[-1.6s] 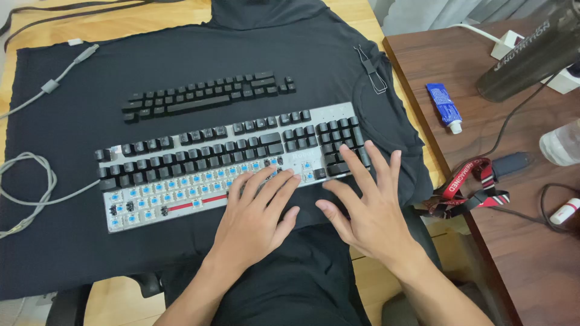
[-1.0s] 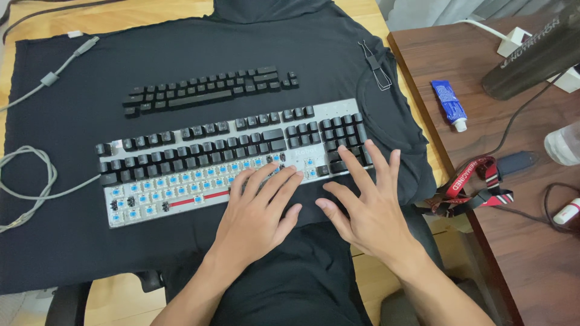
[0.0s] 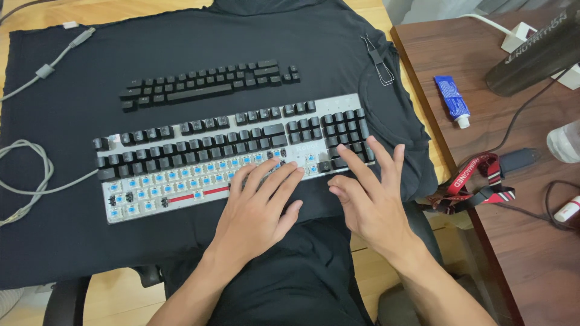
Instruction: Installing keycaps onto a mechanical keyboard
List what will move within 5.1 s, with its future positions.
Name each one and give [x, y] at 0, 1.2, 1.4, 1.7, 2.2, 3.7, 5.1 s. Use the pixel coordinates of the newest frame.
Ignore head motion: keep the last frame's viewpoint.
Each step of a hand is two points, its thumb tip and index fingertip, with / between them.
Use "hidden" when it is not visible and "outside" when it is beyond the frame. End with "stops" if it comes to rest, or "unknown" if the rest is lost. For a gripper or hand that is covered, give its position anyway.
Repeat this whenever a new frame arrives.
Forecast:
small black keycap: [296, 77] [296, 77] [296, 77] [296, 76] [297, 75] [312, 168] hidden
left hand: [299, 200]/[301, 172] [299, 200]/[300, 172] [300, 202]/[301, 172] [301, 201]/[301, 171] [300, 201]/[301, 171] [301, 182]/[306, 165] [303, 185]/[308, 169]
right hand: [336, 182]/[335, 184] [317, 90]/[310, 79] [303, 76]/[289, 62] [299, 80]/[292, 72] [298, 81]/[297, 76] [321, 168]/[316, 169] [314, 171]/[313, 171]

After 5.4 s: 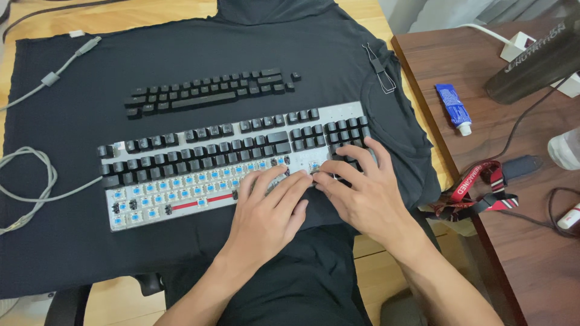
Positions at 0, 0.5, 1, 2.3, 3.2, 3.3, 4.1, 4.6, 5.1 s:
left hand: [304, 200]/[310, 181] [303, 200]/[304, 177] [301, 200]/[301, 177] [293, 204]/[300, 188] [295, 211]/[294, 197] stops
right hand: [318, 179]/[321, 178] [327, 192]/[325, 183] [337, 191]/[341, 174] [325, 198]/[331, 198] [312, 202]/[325, 176] [301, 206]/[316, 178] [322, 146]/[330, 149] [300, 92]/[296, 82] [294, 90]/[296, 85]

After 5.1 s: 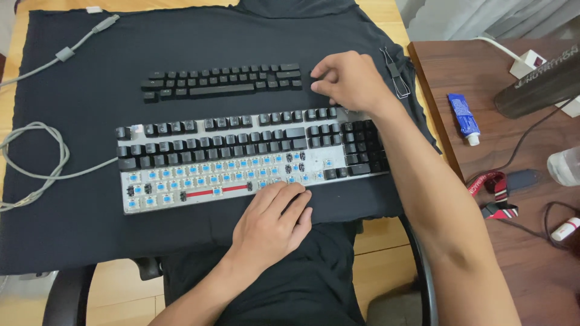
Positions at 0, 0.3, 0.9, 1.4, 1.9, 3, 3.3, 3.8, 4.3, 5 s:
small black keycap: [315, 80] [327, 105] [322, 166] [327, 173] stops
left hand: [308, 206]/[308, 194] [308, 206]/[308, 195] [311, 206]/[312, 193] [324, 180]/[325, 171] [319, 182]/[320, 168] [318, 181]/[317, 168] [317, 184]/[318, 168] [318, 183]/[316, 169] [318, 184]/[315, 169] [315, 187]/[322, 178]
right hand: [313, 87]/[315, 82] [327, 115]/[327, 101] [320, 172]/[324, 171] [328, 177]/[322, 176] [325, 177]/[324, 178] [325, 180]/[323, 178] [329, 190]/[329, 188] [329, 202]/[339, 176] [321, 206]/[324, 194] [329, 195]/[330, 186]

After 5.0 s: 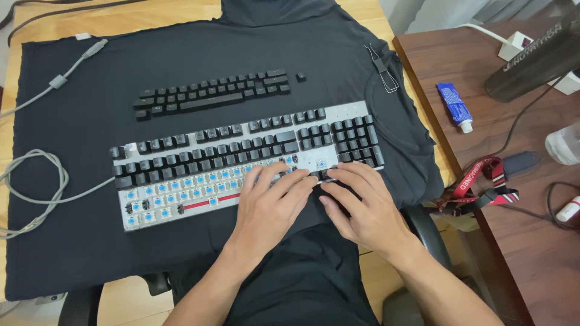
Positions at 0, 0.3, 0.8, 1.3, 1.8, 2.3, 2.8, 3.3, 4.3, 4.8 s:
left hand: [308, 188]/[313, 179] [309, 186]/[311, 177] [309, 184]/[312, 177] [311, 186]/[304, 186] [311, 187]/[305, 185] [305, 185]/[297, 173] stops
right hand: [322, 196]/[321, 187] [320, 199]/[319, 192] [325, 199]/[323, 197] [326, 198]/[324, 198] [327, 200]/[325, 199] [325, 203]/[332, 180] [309, 204]/[320, 184] [348, 164]/[351, 156] [304, 81]/[302, 70] [307, 81]/[306, 75]

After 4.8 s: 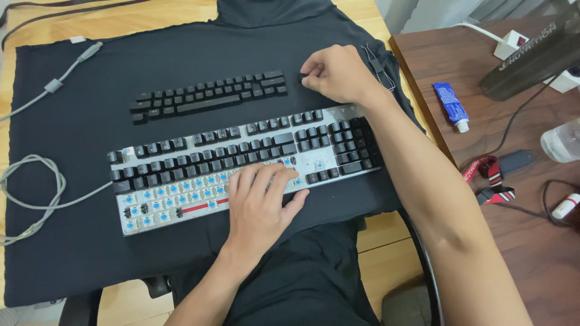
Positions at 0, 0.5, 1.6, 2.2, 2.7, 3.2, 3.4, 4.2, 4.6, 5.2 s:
small black keycap: [303, 78] [323, 132] [318, 162] stops
left hand: [303, 186]/[294, 176] [304, 186]/[301, 169] [304, 187]/[302, 166] [304, 189]/[302, 167] [303, 187]/[301, 166] [304, 187]/[301, 167] [304, 187]/[302, 166] [285, 223]/[279, 190] [234, 218]/[220, 198] [245, 223]/[230, 196]
right hand: [305, 82]/[304, 76] [333, 137]/[330, 129] [327, 163]/[318, 160] [328, 161]/[322, 165] [330, 166]/[321, 169] [323, 174]/[319, 170] [322, 179]/[318, 170] [318, 211]/[316, 181] [323, 229]/[323, 196] [298, 192]/[308, 181]

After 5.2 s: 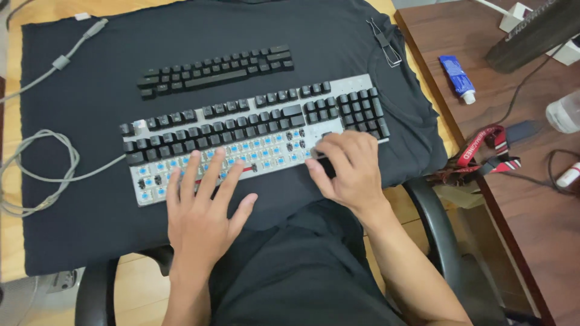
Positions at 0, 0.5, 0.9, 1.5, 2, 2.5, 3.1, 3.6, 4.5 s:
left hand: [255, 193]/[240, 165] [262, 188]/[252, 163] [276, 188]/[269, 159] stops
right hand: [308, 159]/[317, 149] [311, 151]/[321, 149] [311, 149]/[321, 147] [309, 150]/[321, 146] [311, 147]/[322, 148] [310, 147]/[320, 148] [309, 144]/[319, 149] [314, 132]/[322, 140] [290, 74]/[289, 64]

